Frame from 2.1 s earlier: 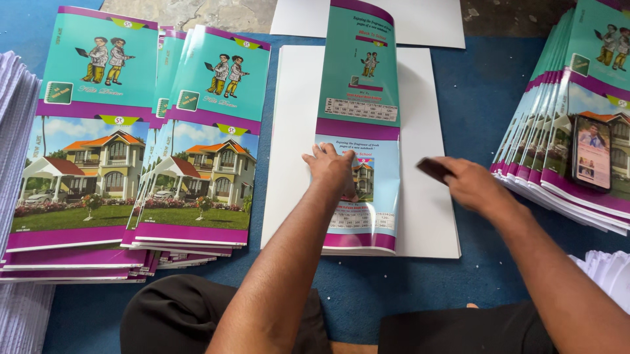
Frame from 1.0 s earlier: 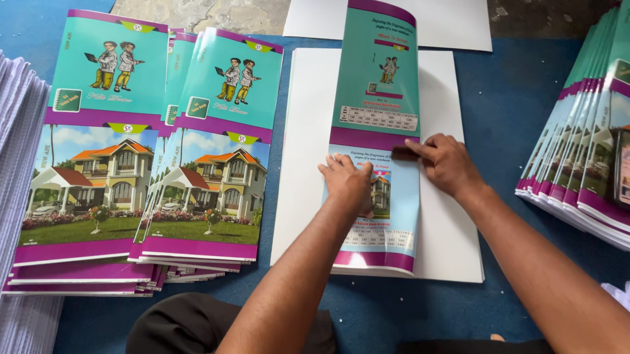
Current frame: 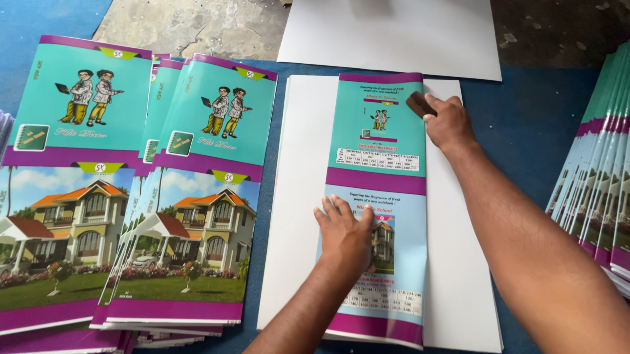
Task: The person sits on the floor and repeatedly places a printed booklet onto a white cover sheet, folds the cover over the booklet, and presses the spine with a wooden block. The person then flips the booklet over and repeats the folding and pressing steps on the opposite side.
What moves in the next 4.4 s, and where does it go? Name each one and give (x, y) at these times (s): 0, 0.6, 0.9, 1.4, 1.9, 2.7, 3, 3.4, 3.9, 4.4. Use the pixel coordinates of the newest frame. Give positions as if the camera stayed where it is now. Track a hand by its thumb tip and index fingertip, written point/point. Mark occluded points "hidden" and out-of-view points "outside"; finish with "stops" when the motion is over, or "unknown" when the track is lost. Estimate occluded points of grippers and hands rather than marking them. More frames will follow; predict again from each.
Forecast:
dark brown wooden block: (420, 105) (427, 79) (420, 92) (413, 136) (410, 179) (411, 262) (414, 298) (423, 335) (454, 282) (536, 265)
left hand: (370, 270)/(368, 205) (366, 268)/(363, 203) (367, 270)/(364, 206) (369, 266)/(369, 204) (372, 261)/(370, 200) (371, 256)/(366, 192) (371, 257)/(368, 194) (374, 260)/(370, 196) (413, 243)/(404, 201) (427, 262)/(412, 205)
right hand: (427, 117)/(428, 95) (430, 92)/(439, 72) (423, 104)/(426, 82) (420, 145)/(413, 126) (418, 186)/(410, 165) (425, 267)/(406, 245) (432, 290)/(407, 276) (445, 322)/(417, 317) (469, 289)/(455, 266) (531, 276)/(547, 264)

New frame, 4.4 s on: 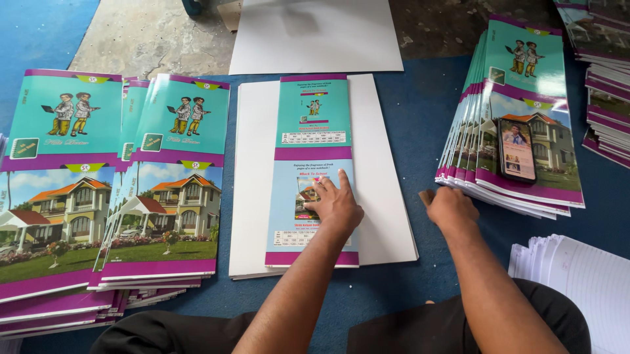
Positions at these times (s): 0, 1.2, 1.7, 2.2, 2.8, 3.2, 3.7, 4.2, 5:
dark brown wooden block: (428, 199) (414, 216) stops
teal and purple booklet cover with white inside: (314, 162) (243, 135) (183, 148) (177, 159) (179, 164) stops
teal and purple booklet cover with white inside: (379, 165) (379, 165) (379, 165) (379, 165) (323, 162) (324, 162) (327, 159) (326, 143) (324, 161)
left hand: (354, 207)/(339, 168) (224, 148)/(229, 132) (152, 159)/(157, 148) (127, 184)/(133, 173) (143, 205)/(125, 186) (204, 193)/(197, 182) (252, 204)/(234, 196) (251, 197)/(237, 193) (251, 207)/(245, 217)
right hand: (428, 207)/(438, 199) (379, 210)/(408, 196) (380, 210)/(410, 193) (380, 212)/(409, 196) (396, 190)/(408, 175) (395, 187)/(396, 178) (396, 193)/(392, 192) (398, 194)/(392, 194) (393, 197)/(389, 199)

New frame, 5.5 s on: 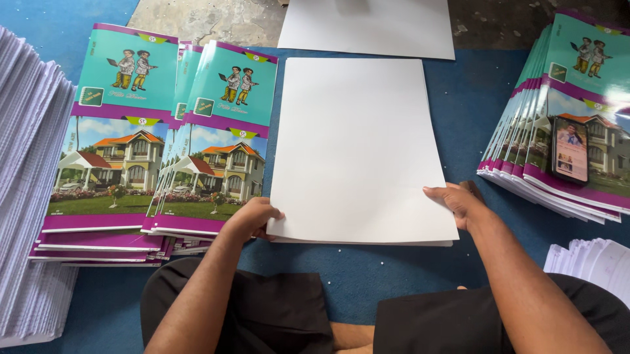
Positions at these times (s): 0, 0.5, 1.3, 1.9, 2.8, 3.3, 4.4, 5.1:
teal and purple booklet cover with white inside: (358, 147) (358, 147) (357, 144) (356, 145) (370, 148) (384, 150) (363, 132) (350, 133)
left hand: (284, 214)/(282, 211) (280, 206)/(285, 208) (252, 205)/(293, 200) (325, 214)/(335, 214) (283, 192)/(281, 190) (307, 190)/(300, 176) (321, 150)/(324, 162) (323, 166)/(316, 172)
right hand: (425, 189)/(427, 189) (423, 192)/(428, 189) (422, 190)/(427, 189) (421, 191)/(424, 188) (438, 187)/(459, 160) (455, 146)/(459, 140) (344, 175)/(342, 156) (352, 155)/(374, 125)

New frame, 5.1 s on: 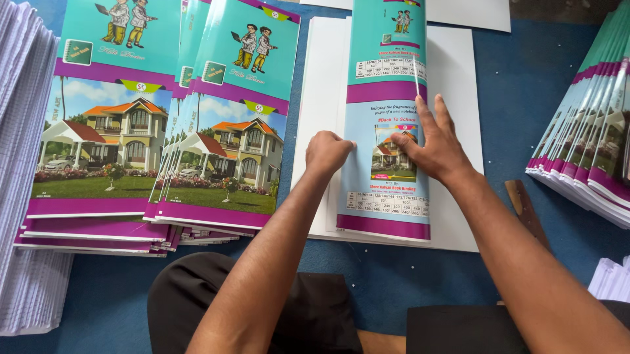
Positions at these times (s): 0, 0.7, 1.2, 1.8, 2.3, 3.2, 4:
dark brown wooden block: (526, 213) (526, 213) (526, 213) (526, 213) (526, 213) hidden (538, 219)
left hand: (353, 146)/(344, 152) (336, 151)/(334, 148) (335, 151)/(334, 148) (361, 151)/(360, 145) (371, 170)/(362, 144) (372, 152)/(380, 127) (364, 158)/(381, 123)
right hand: (393, 137)/(421, 100) (384, 145)/(411, 106) (382, 148)/(409, 108) (394, 135)/(407, 107) (390, 139)/(401, 108) (410, 132)/(415, 102) (522, 219)/(529, 214)

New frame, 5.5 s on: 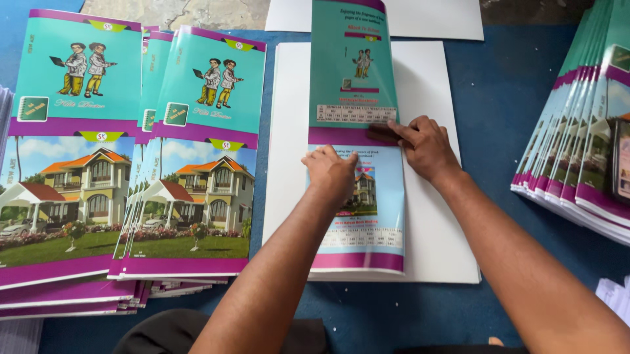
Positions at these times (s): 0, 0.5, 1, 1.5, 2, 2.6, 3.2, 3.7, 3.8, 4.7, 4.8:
dark brown wooden block: (384, 133) (382, 85) (389, 47) (386, 43) (382, 92) (385, 154) (385, 158) (389, 177) (388, 188) (401, 262) (413, 253)
left hand: (345, 172)/(354, 153) (350, 169)/(354, 154) (343, 188)/(350, 152) (341, 189)/(349, 151) (342, 177)/(353, 150) (350, 161)/(354, 149) (346, 166)/(354, 148) (355, 158)/(336, 140) (348, 171)/(354, 151) (366, 189)/(363, 174) (384, 195)/(374, 171)
right hand: (401, 143)/(389, 126) (395, 97)/(389, 78) (396, 64)/(400, 42) (394, 59)/(398, 40) (392, 104)/(386, 86) (398, 162)/(387, 144) (398, 165)/(385, 146) (403, 183)/(388, 166) (402, 193)/(387, 175) (420, 256)/(406, 244) (434, 257)/(423, 242)

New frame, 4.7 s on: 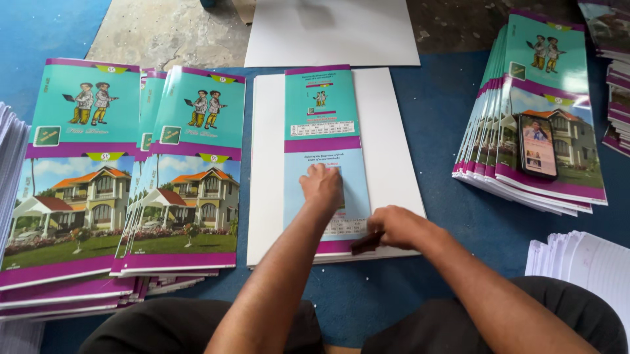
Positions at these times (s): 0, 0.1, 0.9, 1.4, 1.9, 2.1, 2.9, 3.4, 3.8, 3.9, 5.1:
dark brown wooden block: (366, 243) (376, 235) hidden hidden hidden hidden (461, 234) (461, 234) (461, 234) (461, 234) hidden
teal and purple booklet cover with white inside: (324, 155) (325, 156) (305, 154) (273, 121) (200, 145) (196, 152) (210, 158) (196, 164) stops
teal and purple booklet cover with white inside: (384, 157) (384, 157) (384, 157) (384, 157) (384, 157) (384, 157) (332, 159) (337, 165) (334, 157) (335, 162) (349, 168)
left hand: (335, 190)/(332, 178) (350, 192)/(340, 174) (342, 184)/(332, 159) (277, 151)/(285, 129) (177, 149)/(179, 138) (155, 167)/(160, 157) (217, 174)/(218, 162) (237, 212)/(224, 195) (248, 171)/(246, 188) (263, 180)/(261, 190) (291, 198)/(288, 190)
right hand: (383, 239)/(371, 231) (394, 239)/(385, 229) (405, 197)/(425, 183) (398, 204)/(423, 190) (399, 205)/(422, 193) (397, 206)/(420, 194) (413, 177)/(411, 175) (415, 177)/(412, 174) (416, 175)/(413, 171) (416, 177)/(415, 171) (375, 166)/(372, 142)

